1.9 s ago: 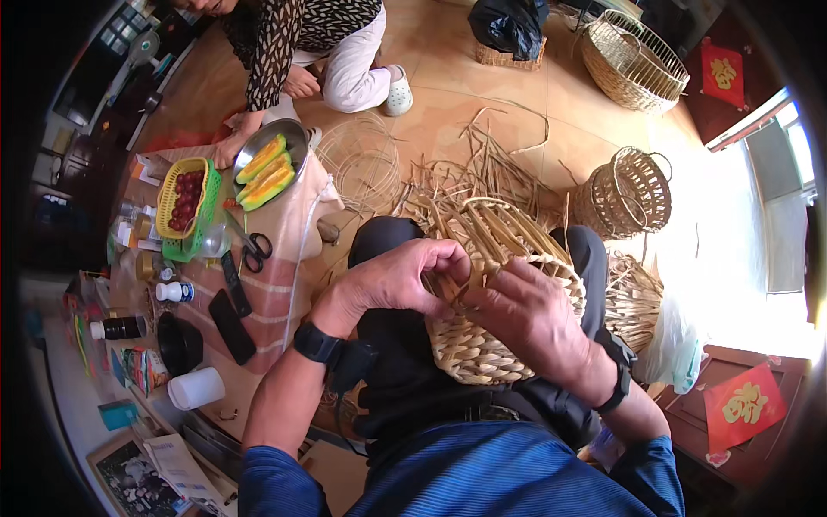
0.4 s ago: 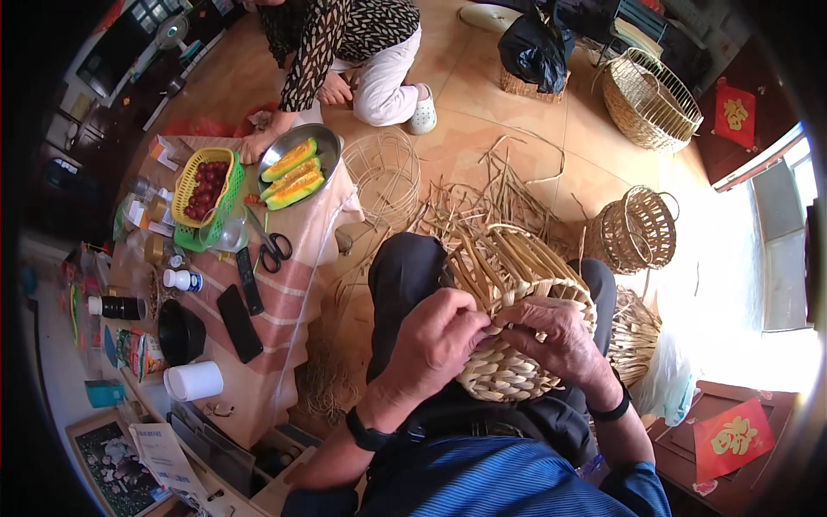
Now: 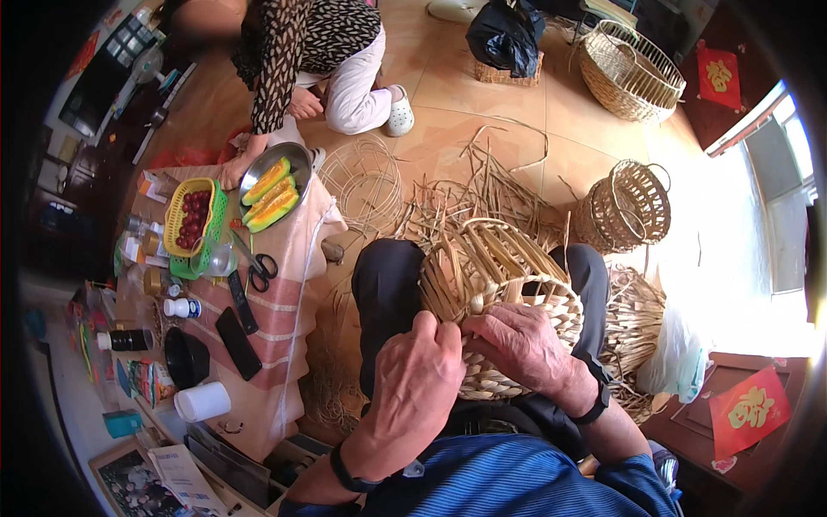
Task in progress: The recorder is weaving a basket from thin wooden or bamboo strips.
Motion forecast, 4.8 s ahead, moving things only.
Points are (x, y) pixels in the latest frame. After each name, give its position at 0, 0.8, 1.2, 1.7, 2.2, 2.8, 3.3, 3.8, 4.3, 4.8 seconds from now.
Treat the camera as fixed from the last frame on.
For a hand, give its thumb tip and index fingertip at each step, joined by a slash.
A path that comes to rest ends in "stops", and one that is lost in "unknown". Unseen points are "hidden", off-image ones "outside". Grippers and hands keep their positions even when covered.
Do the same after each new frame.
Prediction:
long flat weaving strip: (463, 333) (442, 398) (404, 405) (430, 419) (384, 414) (370, 402) (431, 343) (394, 321) (332, 321) (341, 330)
left hand: (445, 360)/(442, 349) (418, 489)/(399, 473) (353, 497)/(324, 476) outside/(383, 514) (323, 497)/(317, 507) (256, 491)/(264, 476) (429, 347)/(438, 364) (376, 322)/(383, 312) (442, 318)/(435, 309) (439, 315)/(432, 313)
right hand: (475, 345)/(469, 327) (466, 345)/(471, 331) (461, 341)/(471, 331) (464, 341)/(470, 329) (462, 343)/(466, 332) (460, 330)/(469, 321) (460, 336)/(468, 316) (456, 333)/(461, 320) (453, 329)/(458, 316) (507, 321)/(509, 306)

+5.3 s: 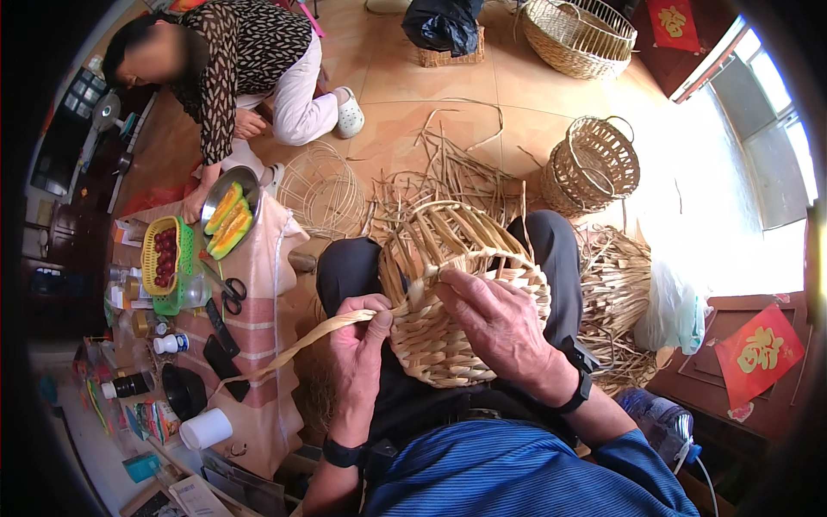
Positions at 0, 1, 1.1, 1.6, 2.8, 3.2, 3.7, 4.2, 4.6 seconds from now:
long flat weaving strip: (304, 341) (302, 337) (298, 336) (297, 313) (290, 303) (285, 318) (291, 320) (295, 310) (295, 307)
left hand: (388, 311)/(383, 310) (392, 301)/(392, 295) (394, 300)/(396, 295) (411, 298)/(402, 300) (414, 311)/(407, 312) (407, 317)/(402, 317) (394, 323)/(391, 313) (388, 309)/(391, 296) (388, 302)/(392, 294)
right hand: (462, 320)/(443, 289) (418, 277)/(406, 270) (416, 269)/(401, 264) (415, 275)/(389, 276) (383, 297)/(383, 284) (372, 305)/(363, 297) (377, 305)/(370, 294) (382, 283)/(385, 278) (380, 274)/(386, 271)

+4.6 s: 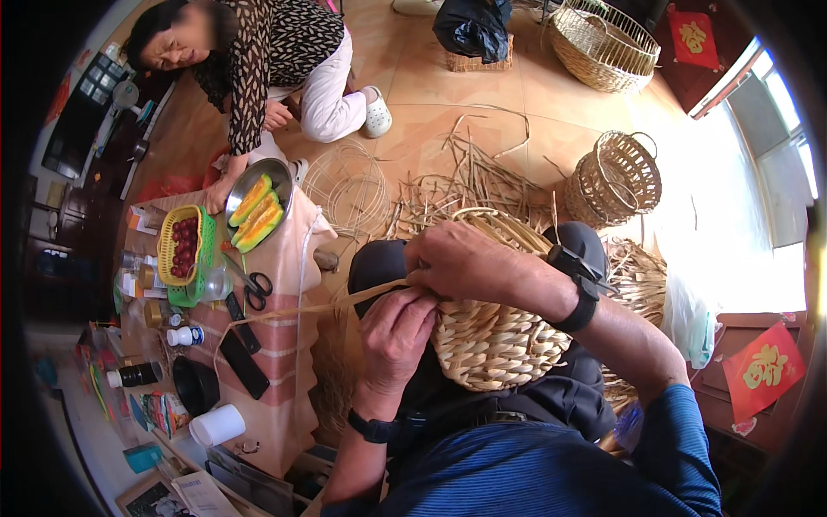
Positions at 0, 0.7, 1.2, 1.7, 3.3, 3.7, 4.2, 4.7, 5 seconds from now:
long flat weaving strip: (329, 306) (325, 300) (330, 294) (328, 291) (343, 290) stops
left hand: (425, 306)/(431, 298) (430, 303)/(431, 294) (432, 307)/(432, 295) (439, 310)/(442, 288) (448, 317)/(433, 299) (440, 316)/(427, 296) (441, 310)/(422, 288) stops
right hand: (419, 278)/(424, 275) (481, 292)/(476, 281) (481, 300)/(472, 291) (490, 299)/(474, 291) (485, 321)/(471, 305) (482, 337)/(466, 311) (471, 339)/(453, 309) (487, 345)/(472, 312) (481, 339)/(473, 291)

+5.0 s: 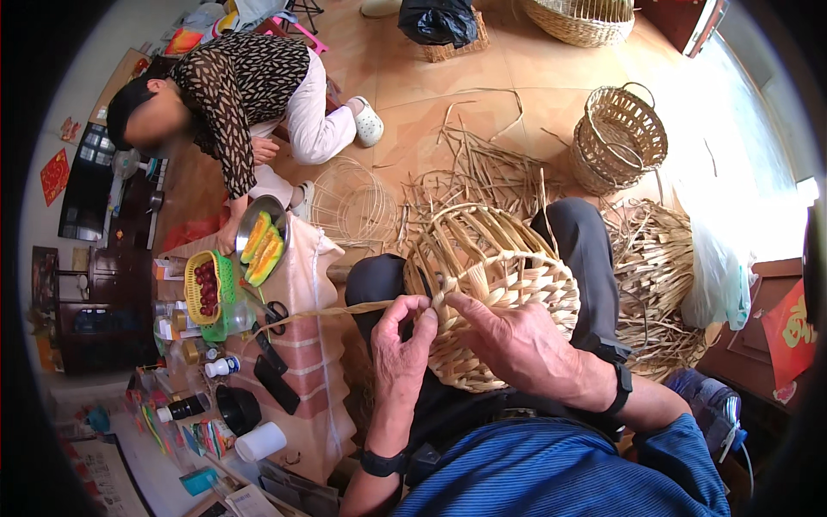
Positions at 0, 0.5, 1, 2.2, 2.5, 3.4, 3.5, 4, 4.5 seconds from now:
long flat weaving strip: (336, 311) (336, 309) (330, 310) (319, 309) (324, 311) (326, 344) (326, 341) (324, 342) (325, 352)
left hand: (432, 313)/(429, 305) (433, 324)/(421, 302) (434, 321)/(425, 301) (420, 316)/(412, 292) (422, 312)/(417, 303) (428, 307)/(426, 306) (427, 313)/(422, 309) (419, 313)/(419, 305) (427, 314)/(429, 312)
right hand: (477, 339)/(459, 293) (461, 344)/(461, 325) (435, 344)/(449, 336) (437, 343)/(452, 331) (441, 345)/(458, 331) (436, 336)/(454, 330) (432, 333)/(451, 330) (437, 336)/(453, 334) (442, 339)/(462, 332)

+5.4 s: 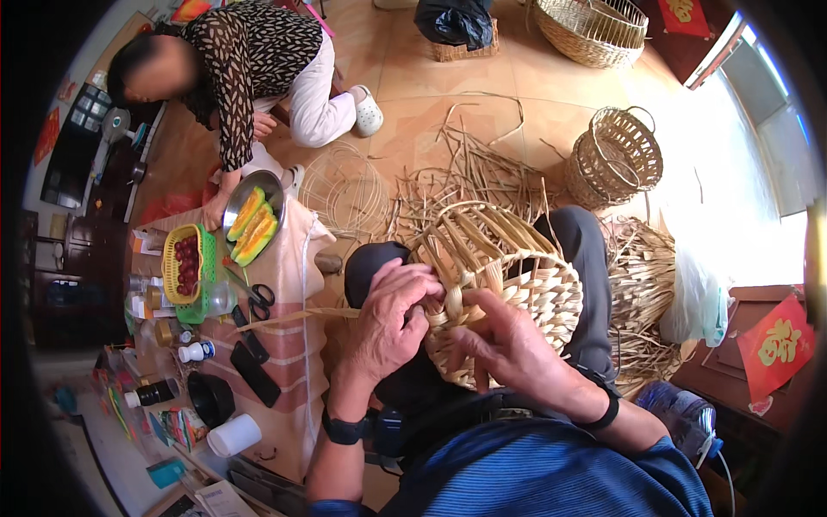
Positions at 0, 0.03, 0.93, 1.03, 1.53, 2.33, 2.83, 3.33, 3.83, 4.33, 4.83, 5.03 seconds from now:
long flat weaving strip: (329, 311) (329, 312) (319, 312) (317, 312) (309, 294) (315, 295) (322, 295) (319, 301) (312, 308) (292, 315) (295, 317) (303, 312)
left hand: (419, 303)/(433, 291) (418, 303)/(432, 291) (423, 311)/(443, 296) (423, 309)/(443, 295) (423, 303)/(435, 296) (423, 315)/(443, 299) (420, 311)/(438, 288) (425, 320)/(450, 298) (448, 318)/(459, 295) (447, 303)/(462, 286) (428, 311)/(446, 294) (431, 311)/(450, 292)
right hand: (451, 334)/(455, 312) (452, 335)/(455, 311) (461, 315)/(472, 302) (461, 313)/(473, 300) (462, 314)/(474, 304) (461, 318)/(472, 307) (460, 316)/(471, 308) (461, 320)/(472, 309) (492, 336)/(457, 304) (470, 308)/(469, 303) (451, 319)/(457, 313) (454, 321)/(459, 307)

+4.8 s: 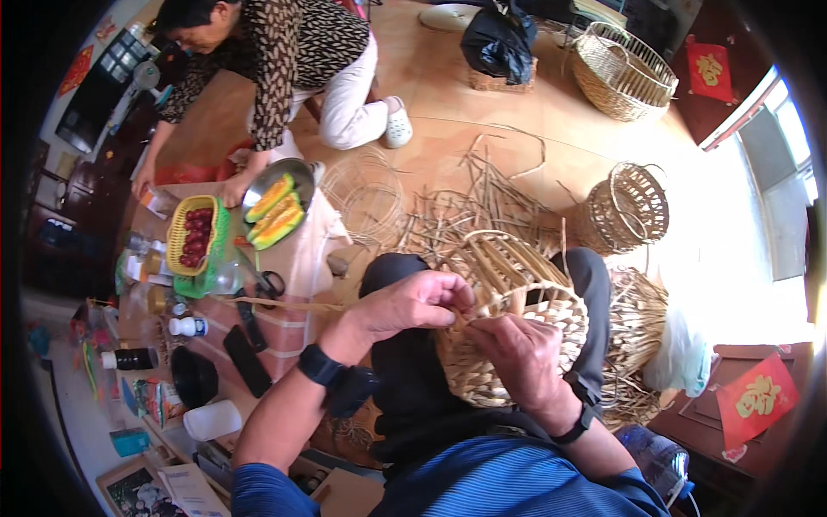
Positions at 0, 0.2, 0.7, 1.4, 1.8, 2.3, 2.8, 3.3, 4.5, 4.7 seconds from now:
long flat weaving strip: (317, 308) (327, 305) (325, 305) (345, 311) (346, 308) (348, 299) (356, 297) (351, 299) (356, 319) (355, 319)
left hand: (451, 324)/(469, 311) (455, 325)/(475, 310) (449, 337)/(472, 313) (445, 313)/(464, 308) (444, 310)/(458, 308) (440, 321)/(458, 311) (442, 320)/(450, 317) (433, 335)/(450, 313) (465, 330)/(474, 296) (462, 334)/(475, 300)
right hand: (471, 336)/(480, 330) (475, 338)/(484, 325) (482, 345)/(482, 330) (483, 353)/(479, 332) (485, 356)/(477, 332) (482, 360)/(474, 335) (478, 361)/(476, 340) (477, 363)/(474, 338) (482, 331)/(483, 313) (484, 332)/(478, 313)

